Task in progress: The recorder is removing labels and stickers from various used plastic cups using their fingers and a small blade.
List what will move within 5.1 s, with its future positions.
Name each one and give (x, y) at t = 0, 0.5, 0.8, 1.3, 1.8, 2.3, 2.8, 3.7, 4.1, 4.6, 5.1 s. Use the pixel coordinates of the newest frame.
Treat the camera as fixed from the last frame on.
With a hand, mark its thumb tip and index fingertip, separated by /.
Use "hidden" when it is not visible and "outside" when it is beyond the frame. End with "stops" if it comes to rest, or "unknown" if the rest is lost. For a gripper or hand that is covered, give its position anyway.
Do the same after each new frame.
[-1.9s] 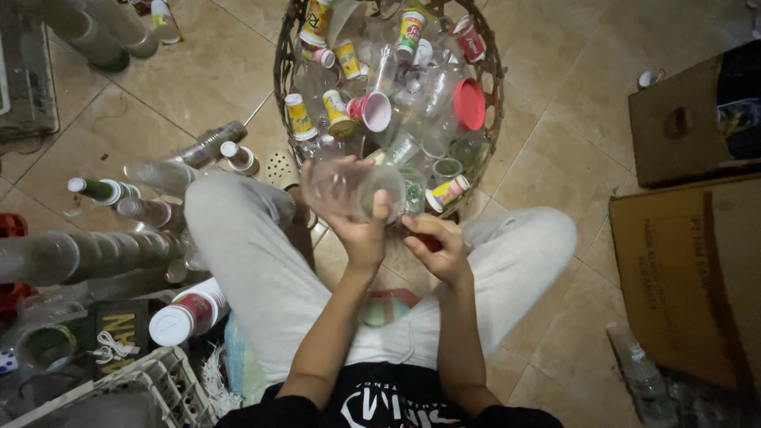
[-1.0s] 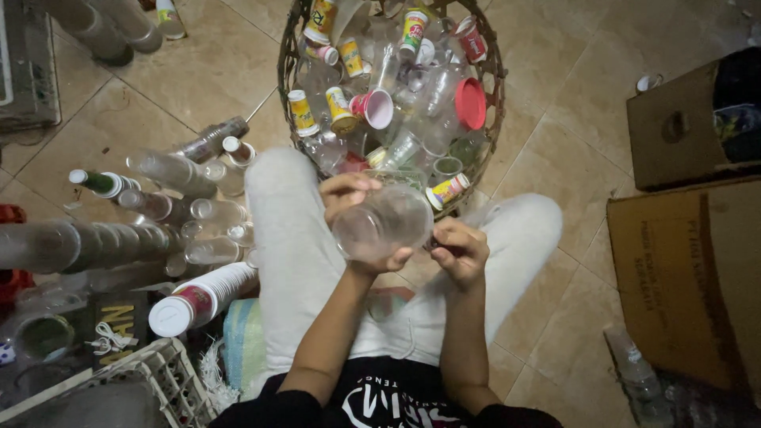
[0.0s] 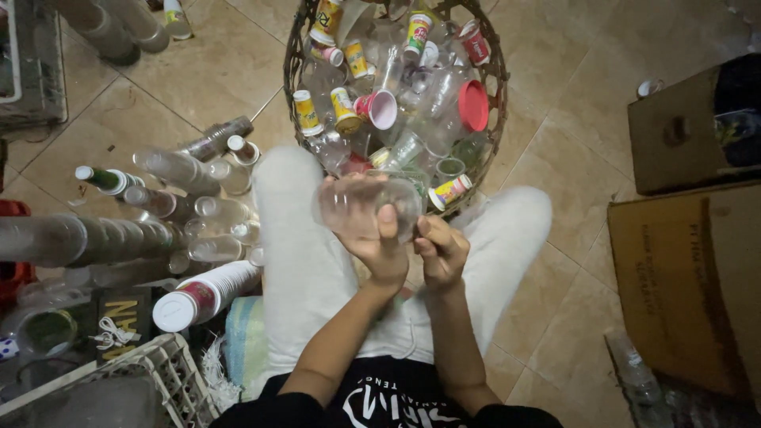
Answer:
clear plastic cup: (369, 209) (387, 215) (386, 214) (383, 207) (389, 205) (385, 205) (381, 200) (373, 207) (374, 207) (374, 211) (388, 213)
small red-handled knife: (423, 241) (445, 238) (445, 240) (445, 241) (443, 229) (443, 235) (441, 237) (433, 236) (437, 238) (442, 243) (443, 244)
left hand: (395, 203)/(329, 178) (415, 218)/(348, 181) (415, 227)/(357, 177) (411, 220)/(354, 171) (410, 214)/(360, 169) (409, 212)/(358, 172) (416, 206)/(354, 165) (405, 204)/(339, 180) (409, 205)/(341, 184) (406, 218)/(351, 180) (420, 232)/(369, 178)
right hand: (415, 238)/(414, 219) (429, 239)/(446, 222) (436, 240)/(448, 230) (431, 243)/(438, 227) (435, 230)/(437, 229) (428, 231)/(431, 234) (429, 234)/(432, 233) (416, 232)/(421, 233) (419, 232)/(423, 232) (423, 241)/(430, 244) (437, 242)/(442, 243)

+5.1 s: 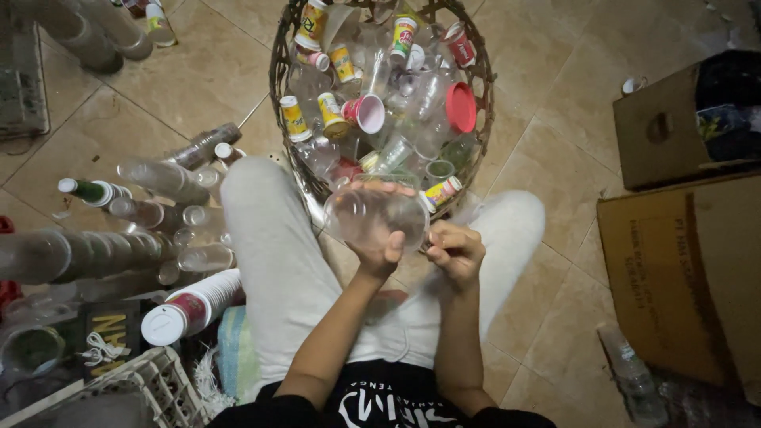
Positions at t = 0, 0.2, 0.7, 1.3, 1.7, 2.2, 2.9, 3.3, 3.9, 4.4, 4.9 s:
clear plastic cup: (376, 219) (374, 217) (383, 200) (354, 208) (365, 215) (370, 219) (379, 223) (378, 229) (367, 204) (363, 208) (372, 211)
small red-handled knife: (433, 247) (429, 244) (429, 238) (421, 244) (428, 244) (428, 245) (431, 242) (431, 245) (420, 236) (424, 237) (432, 241)
left hand: (408, 237)/(356, 184) (404, 235)/(354, 187) (406, 227)/(354, 154) (389, 209)/(341, 178) (402, 219)/(342, 183) (401, 225)/(345, 190) (408, 246)/(372, 187) (399, 263)/(380, 192) (390, 239)/(344, 158) (386, 211)/(354, 171) (396, 231)/(379, 179)
right hand: (427, 246)/(431, 247) (426, 239)/(429, 243) (421, 238)/(427, 237) (406, 243)/(413, 244) (411, 239)/(417, 241) (411, 237)/(417, 239) (426, 238)/(428, 240) (423, 243)/(429, 248) (406, 232)/(412, 234) (409, 232)/(415, 236) (419, 237)/(424, 237)

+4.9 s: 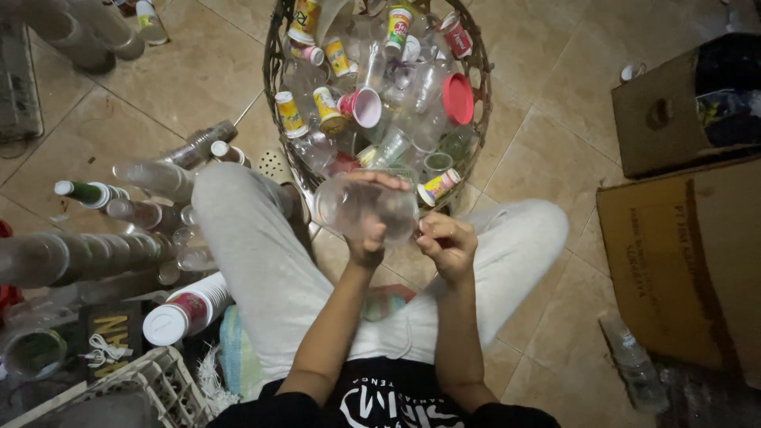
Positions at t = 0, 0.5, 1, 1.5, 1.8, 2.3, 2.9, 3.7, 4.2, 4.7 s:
clear plastic cup: (366, 209) (358, 208) (360, 201) (351, 210) (357, 211) (359, 208) (363, 212) (371, 212) stops
left hand: (392, 229)/(373, 177) (393, 230)/(360, 169) (387, 214)/(337, 159) (385, 204)/(339, 171) (391, 214)/(347, 177) (389, 218)/(351, 173) (393, 232)/(369, 177) (403, 215)/(356, 173) (406, 218)/(359, 173) (406, 224)/(362, 176)
right hand: (416, 234)/(420, 233) (407, 231)/(414, 230) (403, 232)/(408, 232) (403, 233)/(408, 232) (412, 230)/(418, 231) (412, 233)/(428, 214) (416, 239)/(430, 251) stops

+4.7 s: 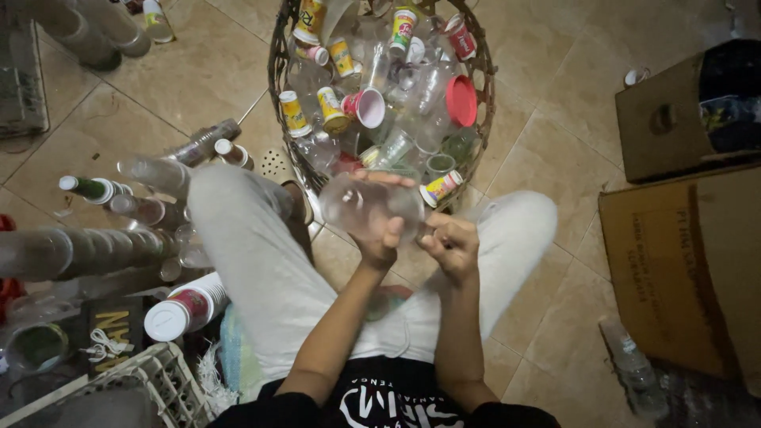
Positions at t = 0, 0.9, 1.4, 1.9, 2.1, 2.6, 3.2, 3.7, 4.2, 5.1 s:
clear plastic cup: (372, 209) (383, 166) (363, 167) (370, 180) (370, 178) (373, 180) (379, 179) (383, 179) (378, 168) (382, 175)
small red-handled knife: (428, 233) (427, 205) (418, 206) (429, 204) (428, 213) (426, 213) (430, 215) (432, 210) stops
left hand: (408, 223)/(364, 175) (399, 180)/(363, 152) (394, 166)/(343, 145) (403, 171)/(353, 141) (401, 168)/(352, 140) (405, 174)/(354, 145) (409, 184)/(369, 146) (412, 181)/(374, 140) (408, 185)/(369, 140) (413, 170)/(363, 143)
right hand: (417, 233)/(434, 248) (414, 210)/(430, 227) (401, 203)/(422, 222) (416, 204)/(432, 223) (413, 212)/(430, 231) (413, 212)/(429, 230) (421, 215)/(435, 232) (421, 207)/(431, 226) stops

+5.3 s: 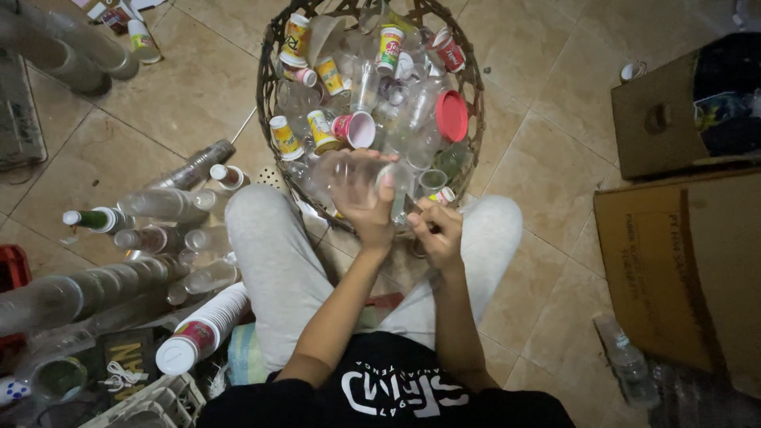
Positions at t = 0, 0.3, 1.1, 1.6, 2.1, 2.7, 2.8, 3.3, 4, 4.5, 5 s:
clear plastic cup: (365, 182) (366, 189) (382, 207) (379, 190) (369, 192) (369, 196) stops
small red-handled knife: (420, 214) (424, 215) (437, 226) (430, 225) (418, 229) (422, 230) (422, 227) (427, 227) (443, 223) (449, 232) (442, 228)
left hand: (396, 173)/(349, 152) (398, 183)/(354, 160) (412, 214)/(370, 168) (402, 207)/(348, 146) (398, 181)/(341, 154) (392, 185)/(339, 161) (392, 189)/(339, 164) (392, 191)/(342, 164) (404, 198)/(349, 169) (402, 202)/(356, 157) (398, 211)/(354, 164)
right hand: (408, 214)/(420, 231) (413, 215)/(425, 232) (427, 224)/(436, 238) (422, 226)/(433, 239) (411, 226)/(422, 242) (412, 229)/(426, 243) (414, 226)/(426, 240) (425, 221)/(433, 235) (416, 214)/(455, 177) (422, 226)/(465, 192) (418, 220)/(418, 217)

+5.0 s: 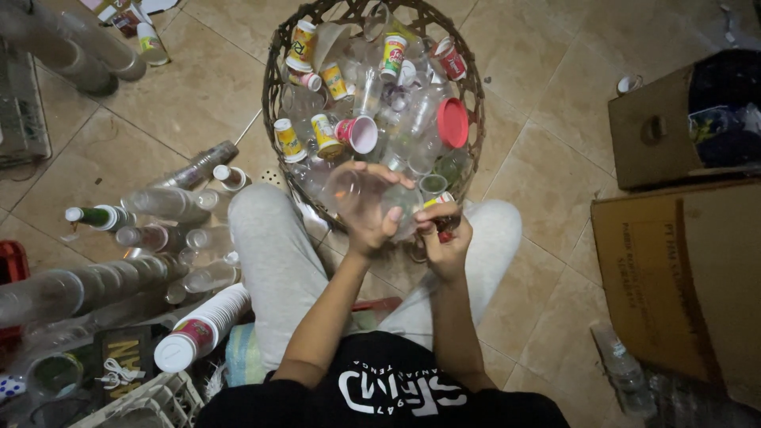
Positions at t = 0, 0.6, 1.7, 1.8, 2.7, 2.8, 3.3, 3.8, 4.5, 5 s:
clear plastic cup: (375, 202) (376, 197) (324, 177) (325, 177) (352, 172) (357, 173) (364, 198) (371, 193) (364, 195) (378, 193)
small red-handled knife: (445, 229) (440, 234) (407, 196) (399, 199) (410, 188) (415, 212) (420, 245) (418, 237) stops
left hand: (402, 212)/(359, 165) (388, 206)/(371, 155) (335, 178)/(309, 138) (337, 177)/(309, 139) (367, 186)/(334, 146) (366, 191)/(335, 155) (381, 207)/(345, 153) (366, 190)/(359, 152) (360, 190)/(349, 151) (368, 185)/(373, 156)
right hand: (421, 221)/(421, 218) (413, 220)/(419, 228) (394, 208)/(396, 201) (391, 212)/(394, 208) (406, 187)/(410, 168) (416, 193)/(419, 163) (419, 229)/(418, 185) (419, 227)/(413, 203) (422, 238)/(418, 210) (416, 232)/(414, 210)

